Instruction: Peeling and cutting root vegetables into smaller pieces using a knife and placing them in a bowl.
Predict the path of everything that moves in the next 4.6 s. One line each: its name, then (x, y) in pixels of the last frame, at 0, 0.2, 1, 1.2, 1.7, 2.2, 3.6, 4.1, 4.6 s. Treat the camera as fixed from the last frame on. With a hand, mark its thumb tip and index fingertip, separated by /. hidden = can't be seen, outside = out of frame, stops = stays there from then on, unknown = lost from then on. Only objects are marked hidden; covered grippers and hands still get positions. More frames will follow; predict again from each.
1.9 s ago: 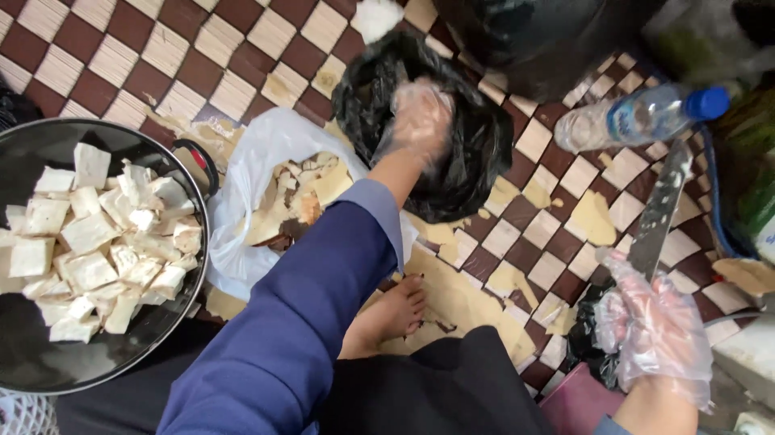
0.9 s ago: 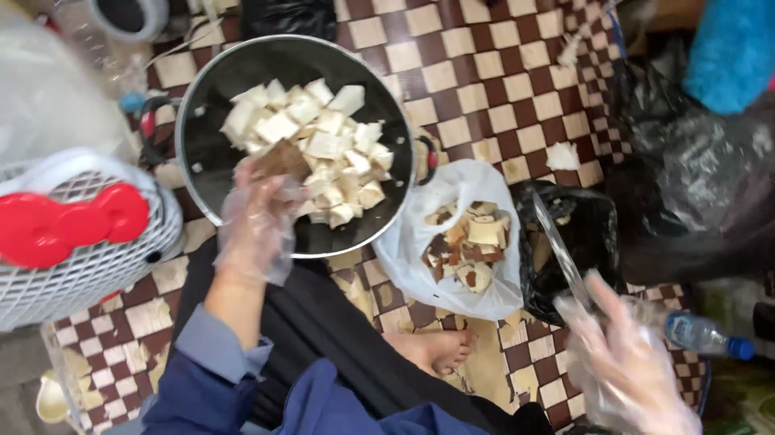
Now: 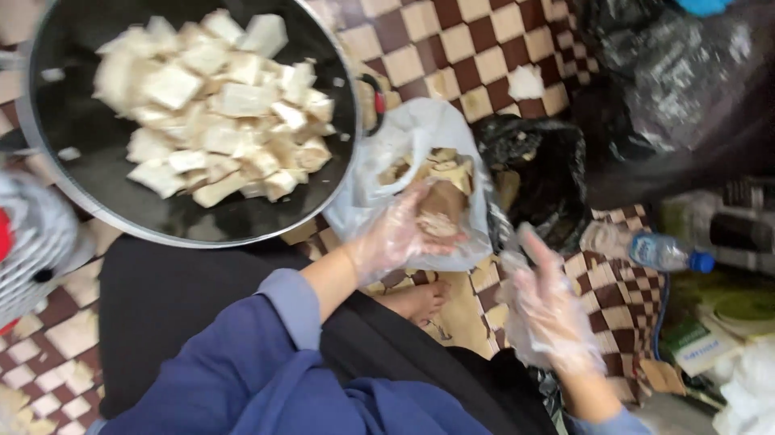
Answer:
large kitchen knife: (500, 227) (471, 216) (415, 243) (413, 239) (389, 247) (384, 247) (373, 232) (373, 219) (423, 199)
short cassava chunk: (442, 209) (432, 210) (427, 227) (424, 223) (402, 226) (401, 233) (402, 233) (391, 235) (388, 241)
left hand: (424, 181)/(441, 187) (422, 186)/(419, 178) (404, 203)/(417, 187) (395, 214)/(411, 193) (392, 198)/(408, 206) (400, 234)/(401, 214) (400, 239)/(399, 219) (382, 230)/(386, 210) (380, 199)/(394, 208)
right hand: (511, 275)/(528, 235) (479, 261)/(498, 209) (441, 289)/(448, 234) (434, 285)/(444, 229) (421, 289)/(426, 236) (411, 286)/(425, 242) (392, 273)/(414, 247) (395, 268)/(400, 242) (433, 276)/(429, 237)

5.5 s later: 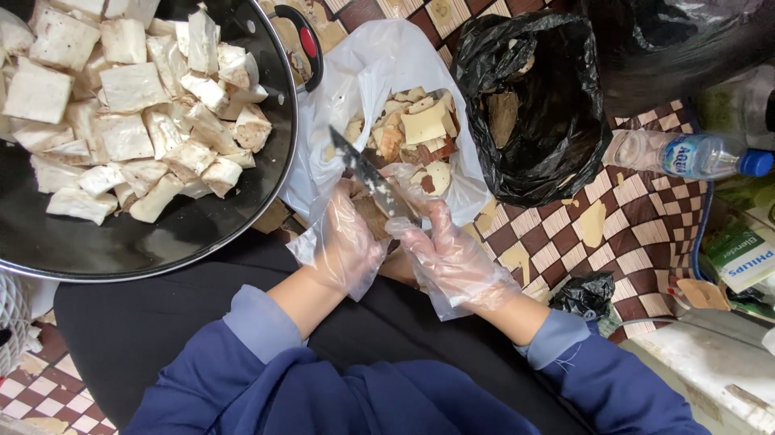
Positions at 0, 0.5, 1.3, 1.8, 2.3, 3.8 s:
large kitchen knife: (378, 187) (416, 155) (425, 157) (379, 162) (438, 144) (358, 201)
short cassava chunk: (371, 211) (381, 207) (392, 202) (378, 190) (369, 210) (372, 192)
left hand: (348, 184)/(369, 181) (367, 176)/(397, 170) (388, 211)/(379, 161) (344, 150)/(374, 157) (372, 215)/(365, 164) (355, 175)/(371, 165)
right hand: (411, 239)/(411, 208) (437, 242)/(427, 199) (477, 189)/(469, 187) (465, 196)/(433, 192) (454, 194)/(457, 197) (399, 249)/(401, 189)

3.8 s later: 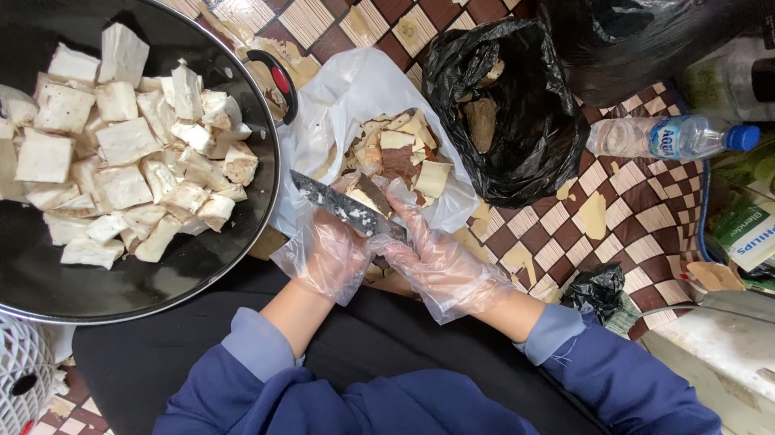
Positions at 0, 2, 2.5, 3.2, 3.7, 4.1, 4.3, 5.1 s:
large kitchen knife: (352, 213) (381, 167) (371, 185) (374, 186) (374, 170) (421, 151) (421, 142) (423, 151)
short cassava chunk: (364, 203) (370, 213) (370, 212) (370, 218) (369, 218) (371, 232) (372, 217) (356, 250)
left hand: (346, 188)/(361, 178) (349, 177)/(361, 173) (350, 198)/(367, 182) (349, 187)/(366, 183) (359, 177)/(365, 182) (361, 185)/(375, 185) (355, 185)/(379, 180) (341, 219)/(425, 179)
right hand: (395, 254)/(392, 197) (423, 235)/(411, 209) (403, 233)/(397, 216) (402, 235)/(396, 216) (411, 226)/(405, 214) (454, 217)/(459, 205) (447, 190)/(439, 178) (445, 198)/(446, 166)

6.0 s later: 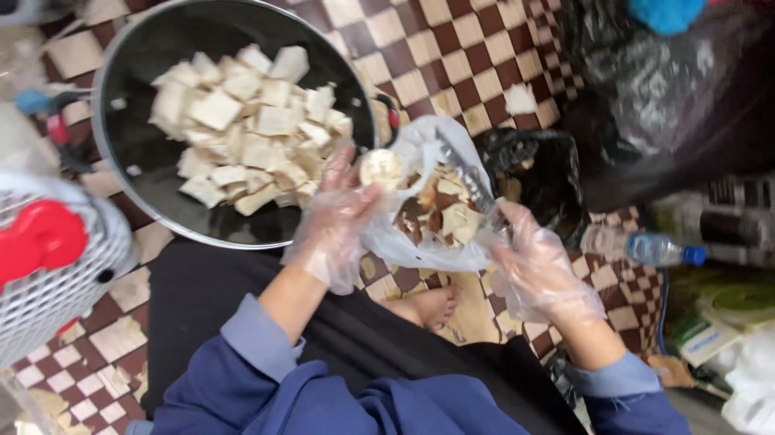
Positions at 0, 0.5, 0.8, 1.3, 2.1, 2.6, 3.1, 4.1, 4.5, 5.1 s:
large kitchen knife: (470, 179) (284, 154) (278, 159) (279, 167) (285, 168) (281, 165) (297, 158) (388, 108) (583, 158) (655, 219)
short cassava chunk: (380, 172) (244, 164) (250, 162) (228, 168) (238, 173) (247, 163) (265, 160) (247, 150) (270, 143) (270, 143)
left hand: (375, 189)/(345, 150) (247, 176)/(249, 149) (227, 169)/(256, 149) (219, 158)/(244, 141) (254, 184)/(245, 150) (261, 176)/(248, 147) (275, 171)/(256, 140) (231, 148)/(237, 148) (227, 157)/(210, 138) (447, 198)/(454, 175)
right hand: (491, 252)/(498, 206) (345, 223)/(343, 210) (304, 238)/(324, 221) (307, 244)/(322, 227) (313, 239)/(317, 219) (305, 229)/(308, 240) (320, 227)/(330, 228) (398, 167)/(393, 192) (591, 191)/(577, 236) (647, 265)/(630, 271)

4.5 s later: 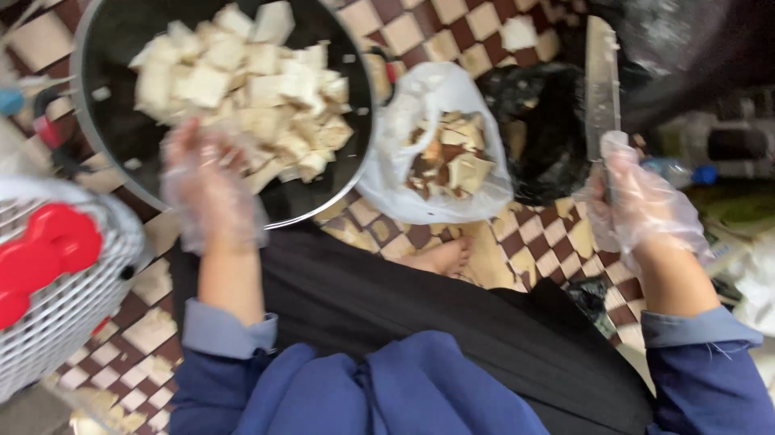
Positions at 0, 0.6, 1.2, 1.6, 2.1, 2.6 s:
large kitchen knife: (602, 103) (681, 162) (681, 208) (677, 210) (659, 215) (539, 214)
brown unpeeled cassava chunk: hidden (530, 93) (530, 93) (540, 102) (554, 113) (435, 175)
left hand: (216, 141)/(194, 121) (454, 162)/(461, 136) (475, 100)/(479, 94) (475, 72)/(473, 78) (561, 125)/(564, 73) (433, 163)/(432, 158)
right hand: (611, 139)/(596, 189) (671, 212)/(652, 221) (668, 242)/(640, 252) (664, 251)/(644, 251) (649, 252)/(628, 254) (557, 264)/(556, 274)

